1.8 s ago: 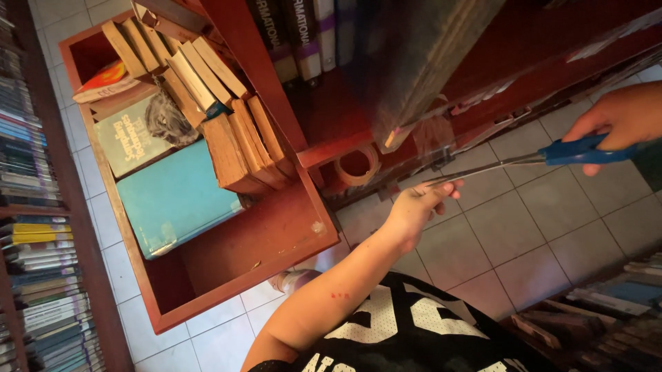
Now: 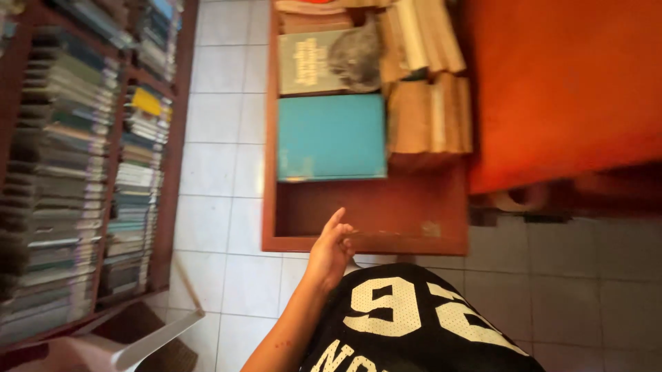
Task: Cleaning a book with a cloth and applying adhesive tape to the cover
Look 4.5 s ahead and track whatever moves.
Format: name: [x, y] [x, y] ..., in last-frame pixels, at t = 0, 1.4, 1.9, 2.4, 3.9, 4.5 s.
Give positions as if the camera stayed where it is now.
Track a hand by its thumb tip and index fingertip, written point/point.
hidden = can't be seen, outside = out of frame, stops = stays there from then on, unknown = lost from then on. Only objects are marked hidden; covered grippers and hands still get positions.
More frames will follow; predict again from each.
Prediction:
left hand: [344, 226]/[344, 211] [299, 177]/[300, 174] [310, 177]/[309, 175] [309, 178]/[306, 175] [308, 179]/[307, 161] [306, 183]/[310, 161]

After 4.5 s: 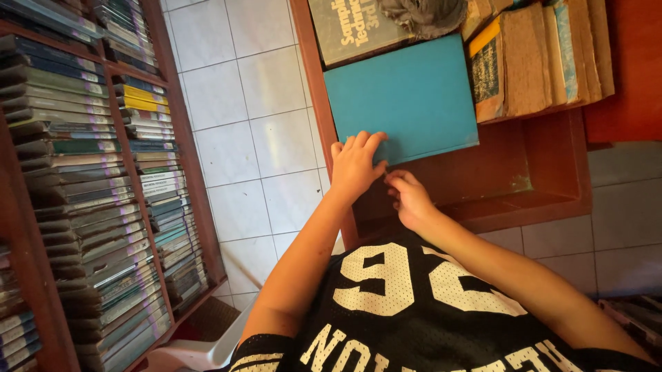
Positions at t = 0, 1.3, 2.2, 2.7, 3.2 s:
teal hardcover book: [401, 101] [401, 101] [402, 115] [455, 186] [215, 250]
left hand: [382, 167]/[383, 140] [376, 168]/[383, 143] [366, 191]/[378, 174] [417, 248]/[422, 233] outside
right hand: [387, 176]/[390, 173] [382, 164]/[388, 160] [437, 138]/[428, 146] [498, 177]/[476, 167] [301, 154]/[296, 133]

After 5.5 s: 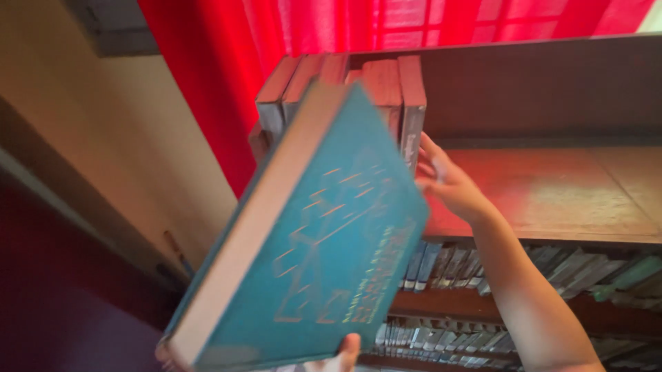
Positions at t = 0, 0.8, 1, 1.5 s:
teal hardcover book: [310, 232] [439, 126] [434, 121] [440, 123]
left hand: [419, 371]/[394, 333] [420, 209]/[415, 192] [413, 219]/[407, 201] [406, 249]/[410, 244]
right hand: [416, 178]/[423, 132] [452, 175]/[435, 156] [446, 161]/[427, 148] [465, 189]/[458, 155]

